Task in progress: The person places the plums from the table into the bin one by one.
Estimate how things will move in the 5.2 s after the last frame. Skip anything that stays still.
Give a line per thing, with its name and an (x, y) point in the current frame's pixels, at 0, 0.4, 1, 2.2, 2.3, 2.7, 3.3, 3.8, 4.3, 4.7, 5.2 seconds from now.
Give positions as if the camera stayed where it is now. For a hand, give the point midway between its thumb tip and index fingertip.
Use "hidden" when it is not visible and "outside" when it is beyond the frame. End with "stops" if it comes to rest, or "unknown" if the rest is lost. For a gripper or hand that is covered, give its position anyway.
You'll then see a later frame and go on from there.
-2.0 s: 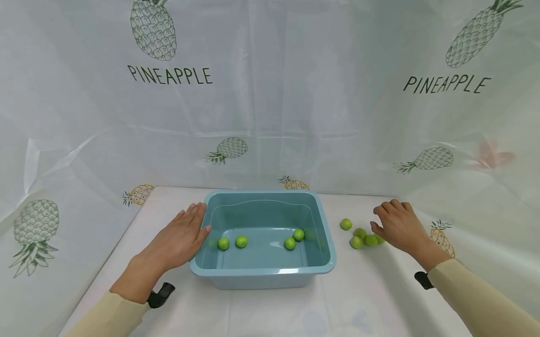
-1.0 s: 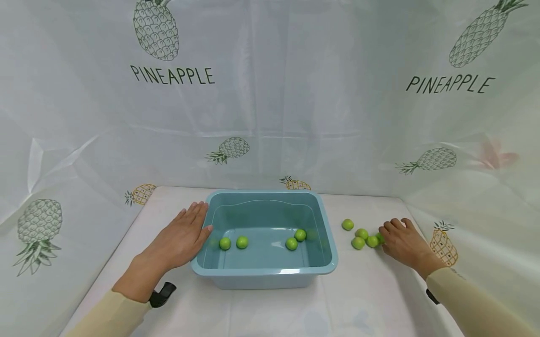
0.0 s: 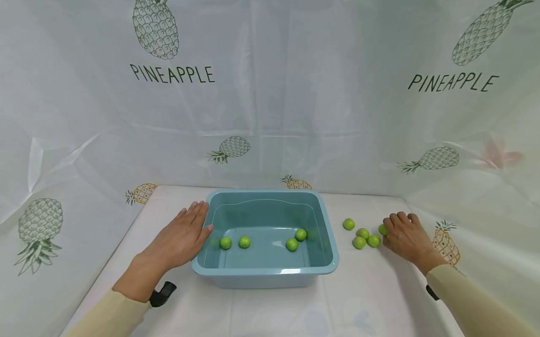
green plum: (383, 229) (377, 224) (361, 216) (321, 205) (316, 205) (291, 216) (276, 229) (272, 230) (259, 254) stops
right hand: (395, 236) (387, 230) (370, 221) (329, 208) (324, 209) (297, 220) (279, 235) (276, 235) (280, 230) (316, 210) (368, 220)

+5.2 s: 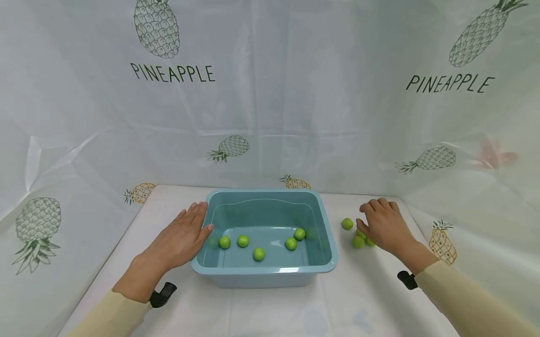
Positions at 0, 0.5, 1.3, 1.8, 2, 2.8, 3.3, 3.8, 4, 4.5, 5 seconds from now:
green plum: (370, 242) (370, 242) (371, 240) (385, 227) (385, 224) (371, 216) (353, 203) (318, 200) (303, 208) (287, 218) (282, 221)
right hand: (366, 219) (381, 237) (381, 245) (395, 233) (395, 229) (381, 222) (362, 206) (325, 205) (309, 212) (290, 221) (284, 225)

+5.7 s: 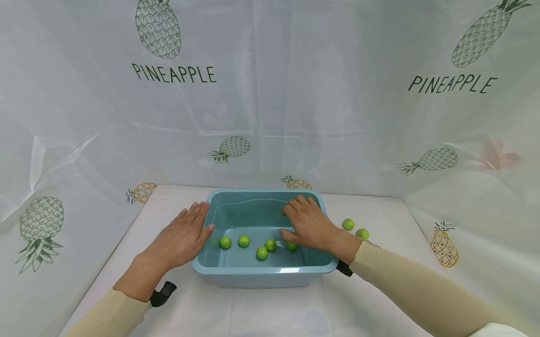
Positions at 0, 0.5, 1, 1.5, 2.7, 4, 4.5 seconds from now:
green plum: (363, 234) (363, 234) (363, 234) (363, 234) (363, 233) (378, 214) (370, 208)
right hand: (283, 225) (297, 216) (351, 203) (376, 226) (374, 235) (389, 218) (381, 212)

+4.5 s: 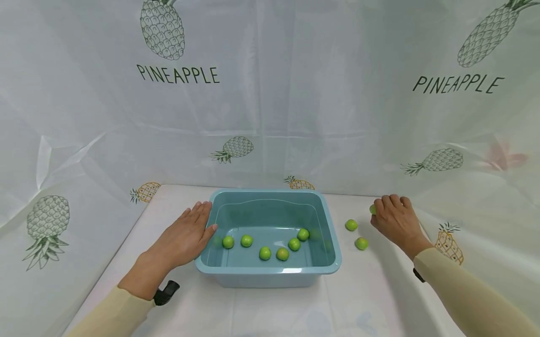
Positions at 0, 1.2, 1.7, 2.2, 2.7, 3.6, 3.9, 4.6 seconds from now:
green plum: (374, 209) (338, 193) (310, 199) (292, 206) (286, 213) (292, 229) stops
right hand: (384, 213) (345, 197) (316, 202) (297, 210) (289, 216) (289, 216) (291, 213) (350, 206)

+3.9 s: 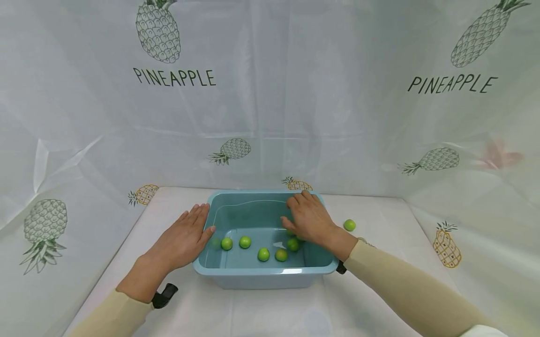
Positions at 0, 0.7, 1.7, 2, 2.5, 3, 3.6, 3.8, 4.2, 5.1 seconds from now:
green plum: (359, 244) (359, 244) (359, 243) (361, 243) (369, 241) (368, 237) (364, 233) (363, 233) (361, 230) (349, 215)
right hand: (288, 214) (347, 207) (365, 247) (368, 247) (377, 246) (375, 242) (372, 237) (371, 236) (369, 235) (359, 219)

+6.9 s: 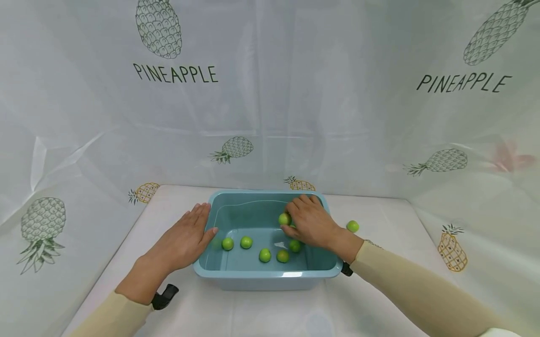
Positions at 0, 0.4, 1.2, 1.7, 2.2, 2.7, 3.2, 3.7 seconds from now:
green plum: (284, 219) (284, 222) (255, 235) stops
right hand: (286, 223) (286, 226) (286, 225) (289, 220) (319, 198) (358, 209) (362, 223) (361, 225)

